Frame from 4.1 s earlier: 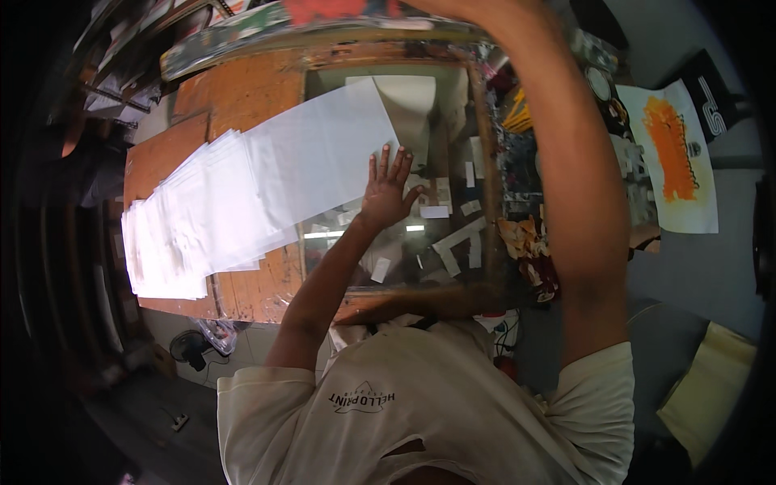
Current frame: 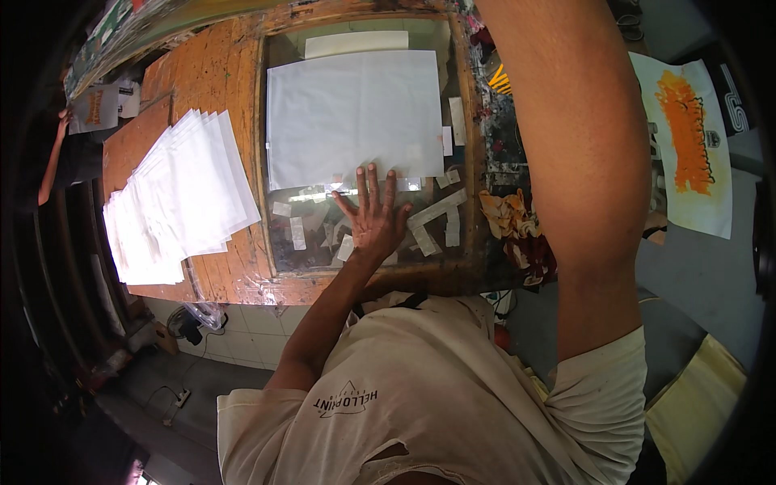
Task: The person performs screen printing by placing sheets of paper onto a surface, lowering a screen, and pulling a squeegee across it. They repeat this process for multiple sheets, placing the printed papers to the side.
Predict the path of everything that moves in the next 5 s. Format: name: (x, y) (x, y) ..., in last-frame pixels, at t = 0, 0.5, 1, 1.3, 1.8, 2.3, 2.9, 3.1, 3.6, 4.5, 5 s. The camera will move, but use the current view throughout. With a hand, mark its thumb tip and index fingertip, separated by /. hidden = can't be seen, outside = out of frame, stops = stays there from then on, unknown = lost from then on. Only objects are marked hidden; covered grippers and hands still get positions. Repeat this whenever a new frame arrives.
screen printing frame with orange ink: hidden hidden outside outside (311, 108) (354, 102) (353, 103) (350, 100) (344, 100) outside outside
wooden squeegee: hidden hidden hidden hidden (303, 142) (363, 183) (354, 40) (352, 28) (357, 180) outside outside
white sheet: hidden (348, 120) (346, 119) (347, 120) hidden hidden hidden hidden hidden (363, 112) (190, 163)

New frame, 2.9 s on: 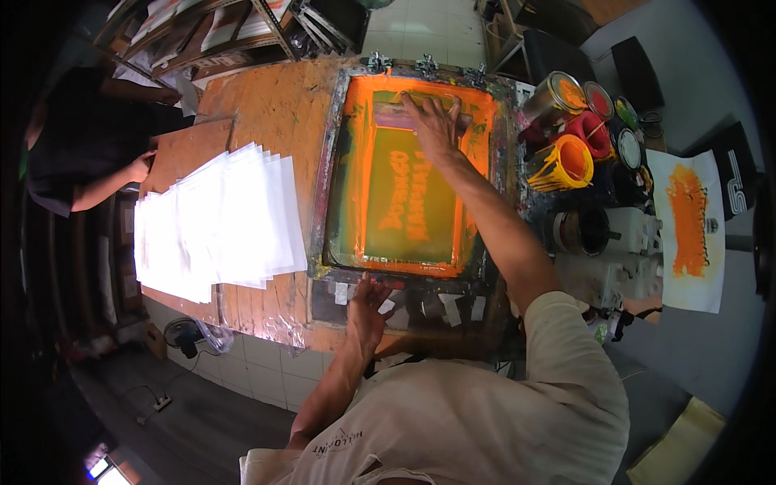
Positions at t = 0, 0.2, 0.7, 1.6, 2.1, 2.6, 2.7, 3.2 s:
screen printing frame with orange ink: (410, 179) (407, 176) (408, 180) (413, 82) (397, 58) (374, 78) (371, 74) (402, 97)
wooden squeegee: (418, 119) (418, 106) (411, 256) (404, 41) (419, 11) (418, 6) (413, 16) hidden
white sheet: hidden hidden hidden (414, 187) (246, 196) (232, 166) stops
white sheet: hidden hidden hidden hidden hidden (272, 234) (264, 233) (353, 194)
left hand: (363, 275)/(375, 281) (366, 279)/(377, 286) (370, 277)/(379, 281) (346, 189)/(337, 189) (253, 236)/(234, 231) (330, 250)/(319, 243) (320, 241)/(311, 237) (414, 222)/(402, 197)
right hand: (422, 124)/(404, 95) (421, 115)/(403, 88) (419, 253)/(393, 226) (402, 43)/(431, 15) (413, 17)/outside (410, 9)/outside (400, 11)/outside (405, 9)/(430, 31)

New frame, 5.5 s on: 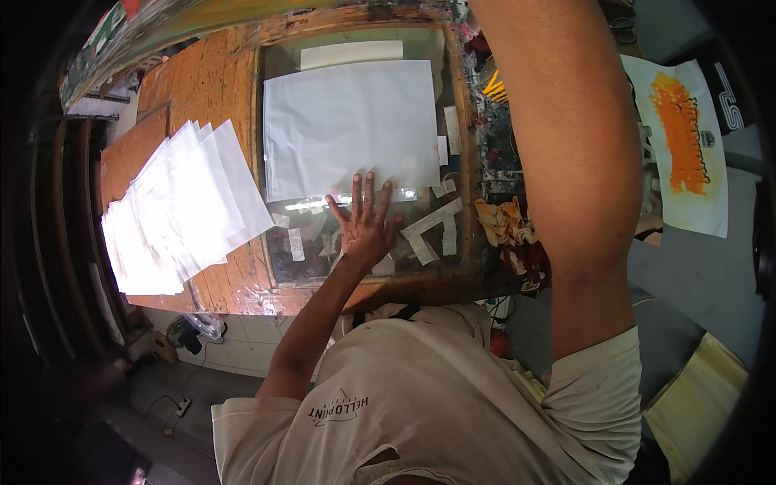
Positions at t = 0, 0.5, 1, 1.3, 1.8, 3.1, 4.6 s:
screen printing frame with orange ink: hidden (149, 50) (217, 88) (253, 110) (348, 113) (344, 116) outside
wooden squeegee: hidden hidden hidden (275, 81) (361, 191) (336, 20) outside
white sheet: hidden (349, 128) (348, 130) (319, 166) hidden hidden (286, 123)

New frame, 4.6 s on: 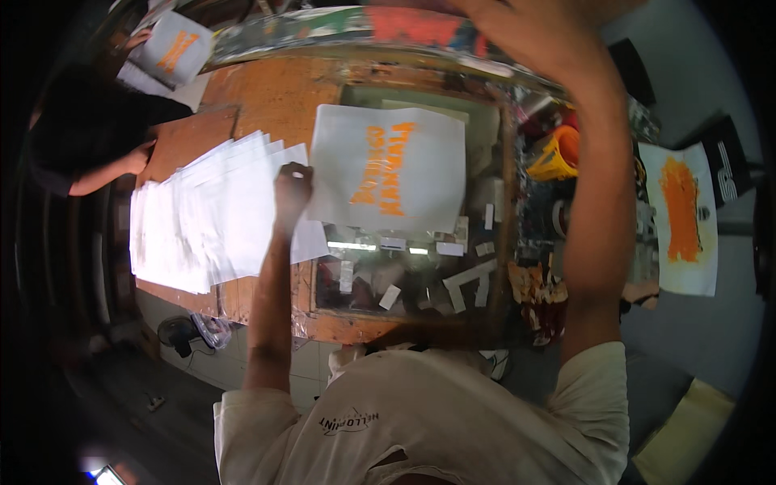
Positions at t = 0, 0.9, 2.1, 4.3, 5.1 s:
screen printing frame with orange ink: (406, 42) (389, 54) (387, 60) (543, 103) (419, 171)
wooden squeegee: (424, 5) (446, 10) hidden hidden (419, 232)
white sheet: (388, 166) (115, 98) stops
white sheet: hidden (318, 210) (463, 184) (432, 202) hidden
left hand: (304, 169)/(302, 170) (394, 220)/(382, 205) (441, 269)/(436, 234) (446, 275)/(441, 244) (361, 261)/(383, 261)
right hand: outside/(469, 9) outside/(467, 3) (456, 56)/(473, 70) outside (420, 234)/(403, 204)

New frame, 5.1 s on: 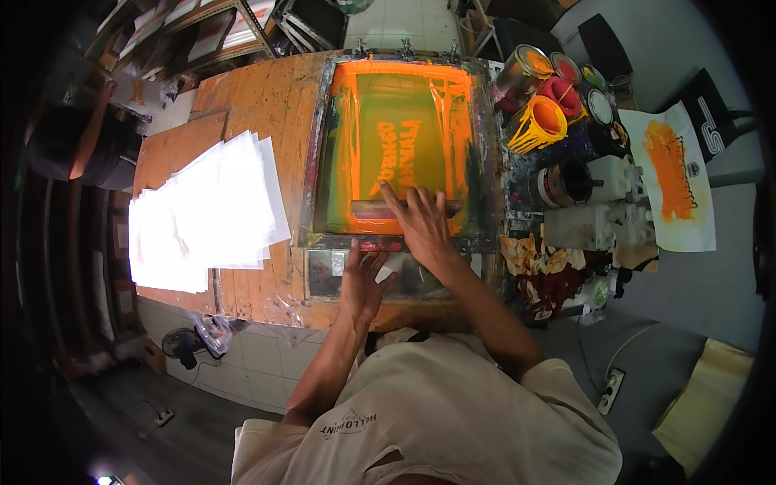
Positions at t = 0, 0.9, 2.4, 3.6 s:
screen printing frame with orange ink: (400, 152) (398, 150) (401, 40) (358, 32)
wooden squeegee: (404, 209) (400, 101) (395, 22) outside
white sheet: hidden hidden (399, 157) (166, 152)
left hand: (350, 242)/(373, 243) (363, 249)/(373, 258) (350, 180)/(341, 179) (334, 213)/(317, 199)
right hand: (406, 212)/(385, 182) (404, 105)/(385, 78) (388, 21)/outside outside

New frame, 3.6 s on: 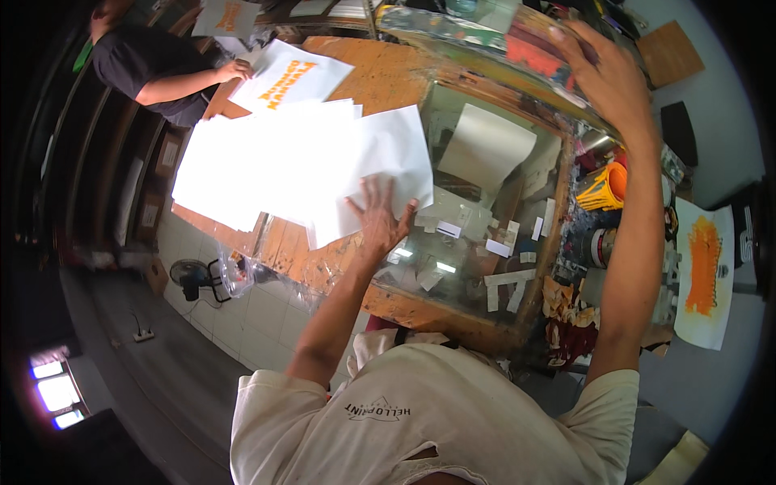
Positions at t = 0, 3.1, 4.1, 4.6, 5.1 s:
screen printing frame with orange ink: (509, 55) hidden (485, 171) (482, 169) (481, 165)
wooden squeegee: (552, 36) hidden (479, 210) (498, 123) (486, 203)
white sheet: (370, 170) (475, 181) hidden hidden hidden
left hand: (406, 204)/(393, 185) (489, 271)/(495, 243) (422, 241)/(433, 249) (425, 247)/(429, 254) (433, 247)/(430, 249)
right hand: (552, 34)/(560, 29) outside/(559, 29) (477, 213)/(468, 183) (499, 125)/(491, 96) (481, 214)/(470, 180)

